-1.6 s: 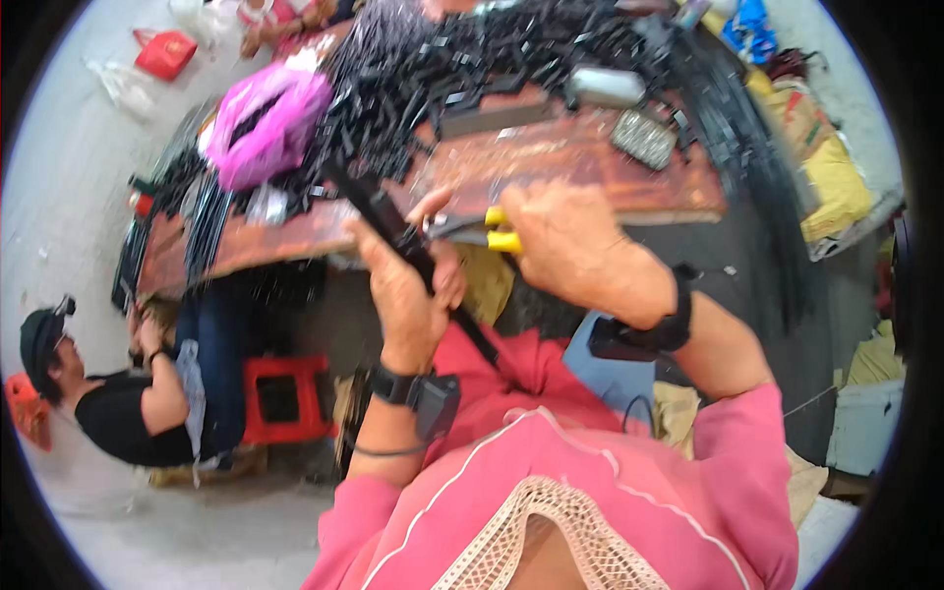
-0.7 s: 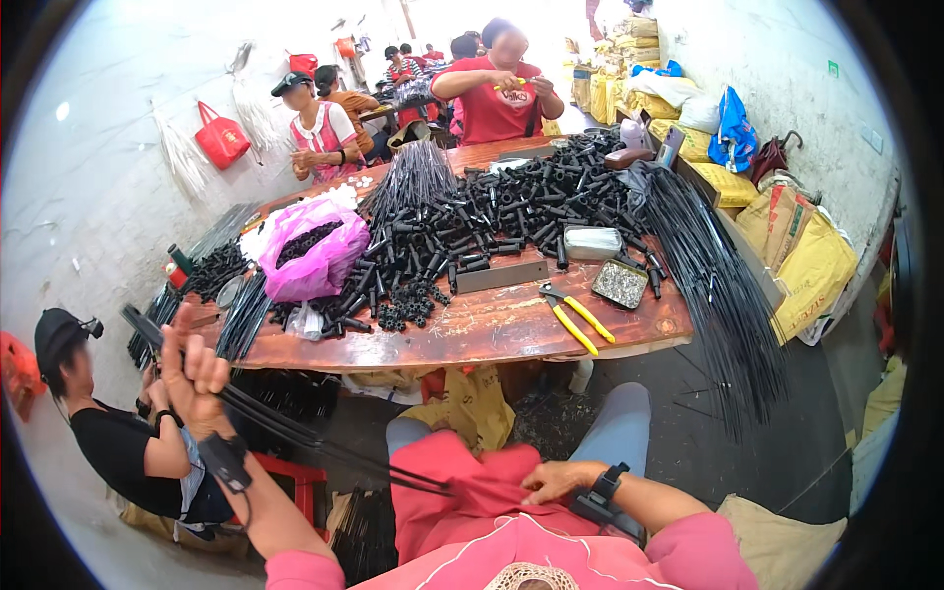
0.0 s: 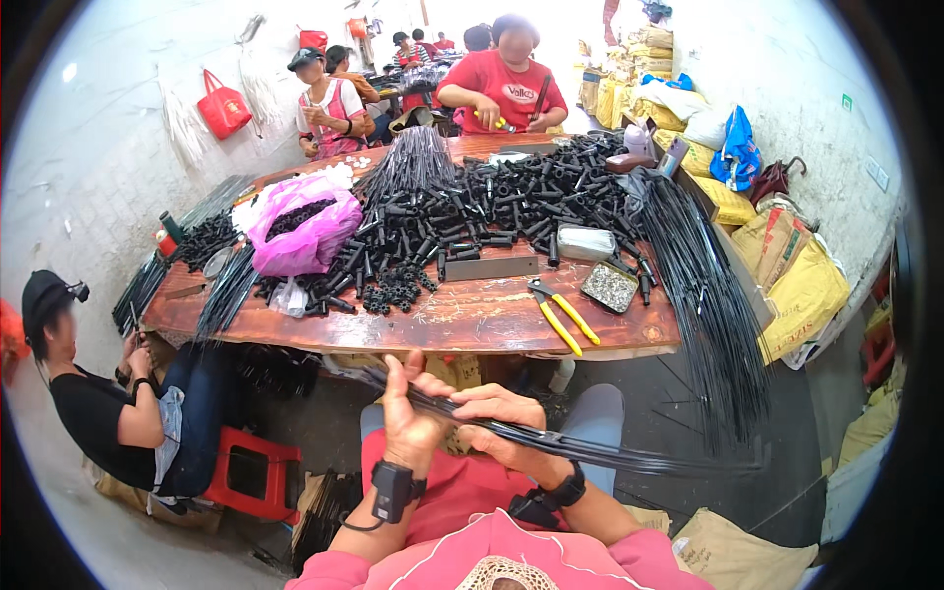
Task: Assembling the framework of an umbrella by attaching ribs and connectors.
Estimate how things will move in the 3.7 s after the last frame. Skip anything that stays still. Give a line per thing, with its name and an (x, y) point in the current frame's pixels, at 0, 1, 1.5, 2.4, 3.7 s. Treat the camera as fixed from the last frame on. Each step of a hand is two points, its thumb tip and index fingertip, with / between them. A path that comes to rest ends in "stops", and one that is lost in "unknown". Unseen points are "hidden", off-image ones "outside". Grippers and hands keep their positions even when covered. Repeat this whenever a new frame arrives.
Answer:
wired bundle of black umbrella ribs: (531, 435) (464, 361) (477, 335) (478, 335) (476, 344)
left hand: (383, 359)/(417, 353) (473, 315)/(475, 294) (454, 262)/(484, 277) (455, 236)/(474, 251) (455, 258)/(470, 254)
right hand: (463, 432)/(459, 408) (477, 298)/(476, 299) (469, 278)/(482, 279) (487, 270)/(490, 270) (474, 270)/(471, 282)

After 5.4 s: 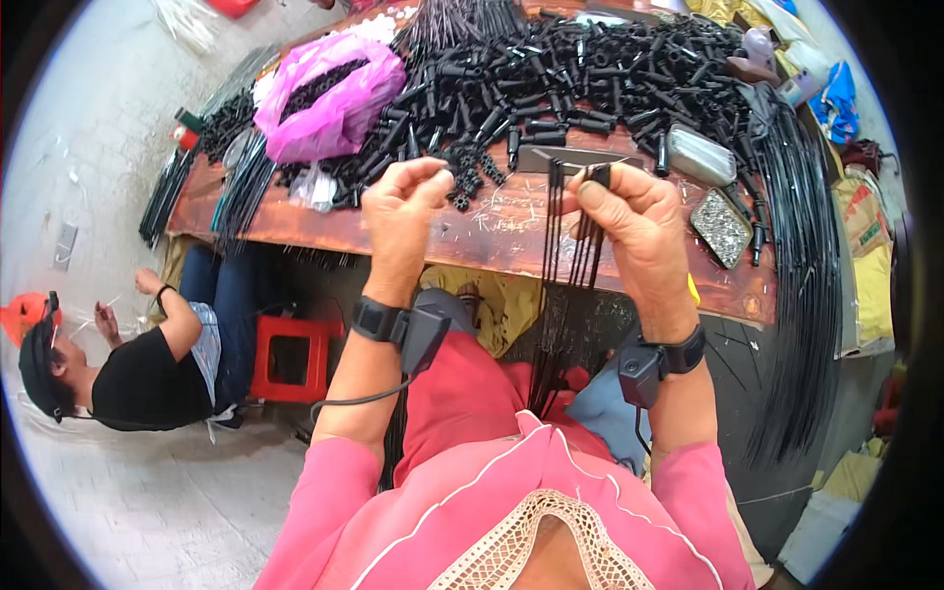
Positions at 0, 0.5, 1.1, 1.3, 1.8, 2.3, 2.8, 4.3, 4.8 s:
wired bundle of black umbrella ribs: (568, 283) (557, 313) (567, 320) (566, 320) (558, 322) (556, 318) (555, 319) (554, 317) (564, 319)
round black notched connector: hidden (540, 163) (551, 168) (548, 167) (548, 172) (540, 179) (537, 184) (567, 173) (586, 185)
left hand: (441, 175)/(444, 167) (524, 139)/(565, 130) (535, 151)/(567, 135) (540, 148)/(567, 133) (523, 155)/(549, 147) (528, 191)/(547, 153) (526, 194)/(551, 163) (534, 190)/(541, 182) (566, 203)/(567, 179)
right hand: (583, 189)/(570, 186) (549, 224)/(537, 220) (557, 213)/(549, 224) (553, 210)/(547, 222) (543, 216)/(577, 248) (541, 228)/(546, 229) (554, 222)/(545, 239) (564, 212)/(560, 220) (588, 231)/(567, 231)

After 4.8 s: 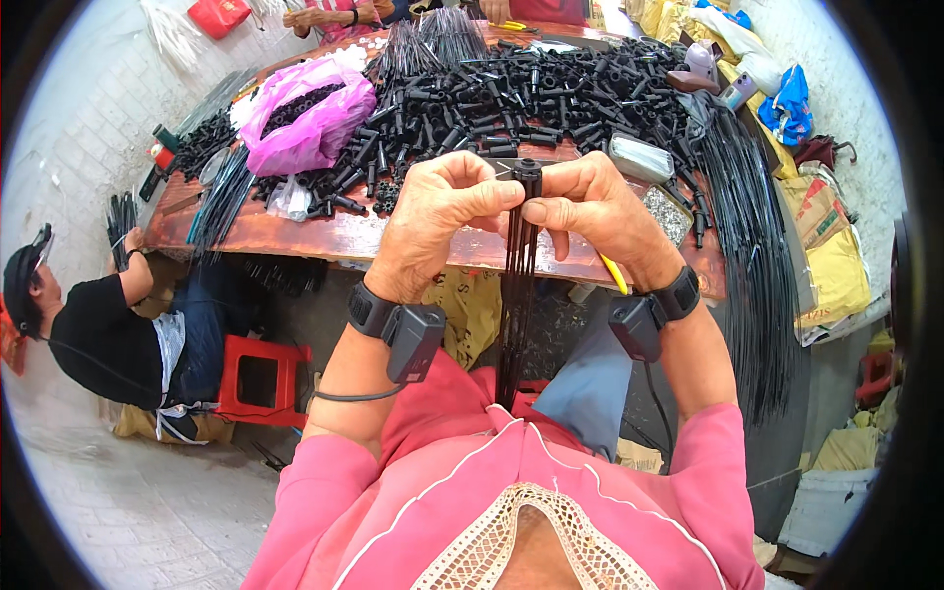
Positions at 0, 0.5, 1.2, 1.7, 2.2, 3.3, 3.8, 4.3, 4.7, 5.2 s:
yellow-handled pliers: (612, 270) (612, 270) (612, 270) (612, 270) (612, 270) (497, 271) (500, 270) (536, 327) (550, 364) (552, 346)
wired bundle of black umbrella ribs: (518, 288) (482, 232) (494, 309) (499, 302) (503, 323) (456, 322) (453, 326) (474, 348) (486, 346) (479, 337)
round black notched connector: (527, 173) (459, 105) (492, 235) (490, 226) (500, 280) (433, 257) (435, 262) (462, 314) (467, 322) (473, 319)
left hand: (511, 188)/(511, 173) (476, 127)/(468, 101) (473, 241)/(504, 250) (468, 224)/(499, 247) (495, 281)/(512, 232) (392, 231)/(474, 232) (398, 235)/(477, 240) (502, 335)/(503, 299) (505, 358)/(511, 310) (506, 357)/(518, 312)
right hand: (529, 207)/(513, 212) (467, 289)/(462, 271) (520, 262)/(526, 234) (530, 240)/(535, 224) (527, 289)/(527, 310) (516, 292)/(503, 228) (517, 269)/(513, 225) (547, 373)/(526, 329) (556, 414)/(517, 420) (567, 412)/(536, 400)

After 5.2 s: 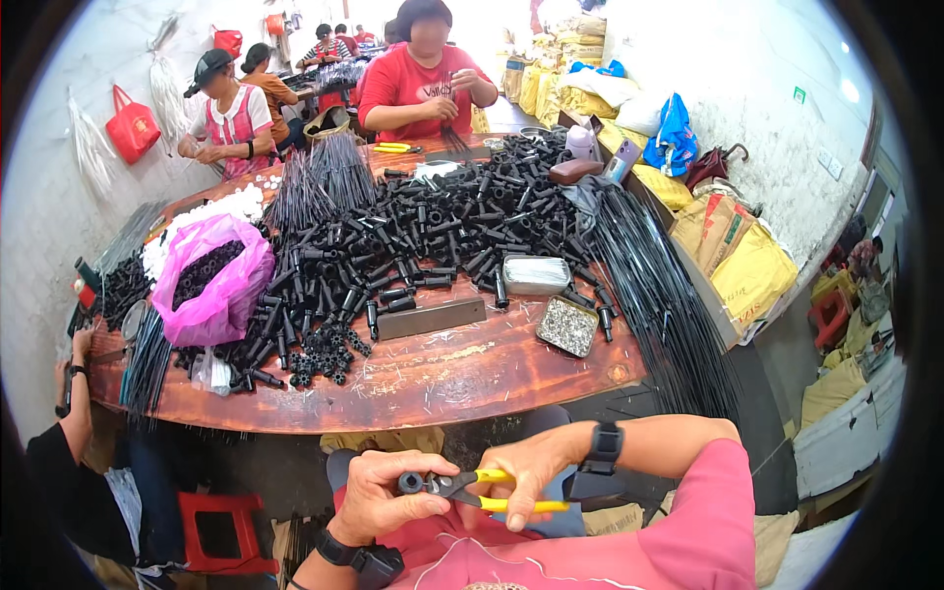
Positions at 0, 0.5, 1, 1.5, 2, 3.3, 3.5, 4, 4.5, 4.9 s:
yellow-handled pliers: (487, 490) (488, 452) (454, 437) (444, 428) (452, 428) (576, 313) (583, 296) (496, 380) (490, 396) (491, 410)
wired bundle of black umbrella ribs: (420, 496) (420, 466) (414, 481) (408, 480) (410, 485) (418, 477) (429, 462) (426, 478) (424, 473) (439, 472)
round black notched connector: (410, 482) (411, 442) (384, 436) (376, 431) (385, 435) (401, 439) (405, 419) (415, 431) (388, 430) (405, 424)
left hand: (449, 506)/(449, 466) (445, 475)/(445, 422) (330, 407)/(424, 407) (327, 403)/(414, 407) (338, 409)/(417, 402) (388, 451)/(420, 441) (388, 426)/(425, 419) (402, 438)/(424, 414) (429, 440)/(411, 417) (441, 439)/(425, 406)
right hand: (517, 536)/(489, 526) (533, 502)/(514, 495) (484, 442)/(470, 410) (469, 438)/(455, 395) (467, 427)/(475, 414) (579, 321)/(577, 315) (555, 319)/(554, 305) (449, 415)/(446, 394) (442, 433)/(439, 415) (458, 442)/(449, 427)

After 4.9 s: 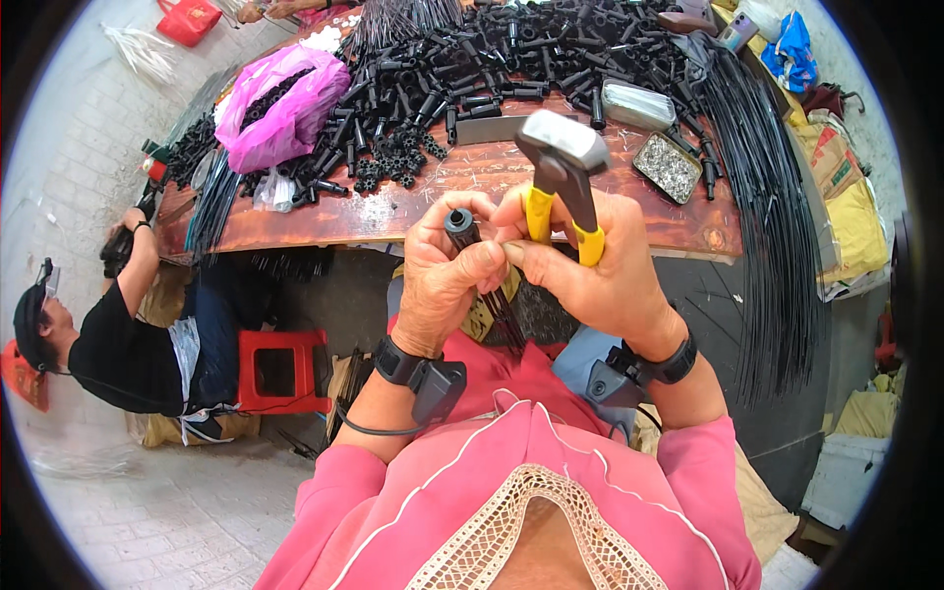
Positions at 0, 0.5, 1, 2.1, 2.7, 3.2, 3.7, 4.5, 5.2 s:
yellow-handled pliers: (563, 204) (572, 241) (587, 213) (589, 217) (584, 224) (537, 183) (503, 248) (489, 253) (481, 262)
wired bundle of black umbrella ribs: (490, 289) (499, 296) (501, 298) (493, 291) (491, 295) (475, 303) (440, 301) (432, 304) (411, 311)
round black notched connector: (459, 221) (470, 217) (475, 216) (484, 212) (490, 217) (466, 236) (419, 238) (418, 250) (395, 257)
small metal clip: hidden hidden hidden (502, 213) (505, 214) (475, 239) hidden hidden hidden
left hand: (498, 243)/(488, 206) (505, 238)/(506, 183) (500, 227)/(512, 180) (448, 195)/(512, 174) (456, 200)/(517, 177) (434, 202)/(497, 182) (391, 208)/(469, 214) (380, 223)/(457, 218) (349, 230)/(441, 231)
right hand: (518, 250)/(509, 225) (516, 272)/(515, 225) (525, 226)/(523, 204) (517, 218)/(518, 197) (518, 225)/(519, 210) (490, 246)/(498, 225) (541, 262)/(531, 234) (544, 254)/(514, 203) (523, 269)/(515, 245)

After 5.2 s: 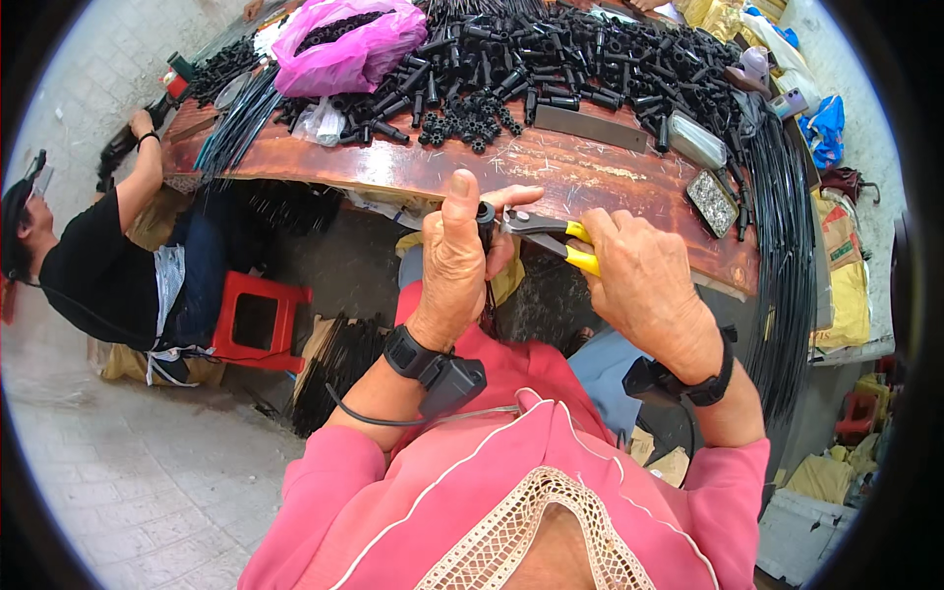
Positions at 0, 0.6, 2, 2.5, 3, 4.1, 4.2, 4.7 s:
yellow-handled pliers: (563, 240) (633, 211) (672, 210) stops
wired bundle of black umbrella ribs: (488, 274) (390, 224) (331, 360) hidden hidden hidden hidden hidden
bunch of loose long black ribs: hidden hidden hidden hidden hidden (848, 215) (853, 213) (837, 192)
left hand: (451, 171)/(529, 202) (232, 138)/(296, 109) (323, 357)/(316, 356) (407, 444)/(411, 441) (410, 441)/(413, 438) (406, 225)/(410, 215) (414, 215)/(418, 204) (495, 201)/(497, 191)
right hand: (596, 258)/(596, 233) (628, 238)/(649, 225) (788, 257)/(803, 263) (808, 252)/(813, 275) (835, 249)/(826, 231) unknown

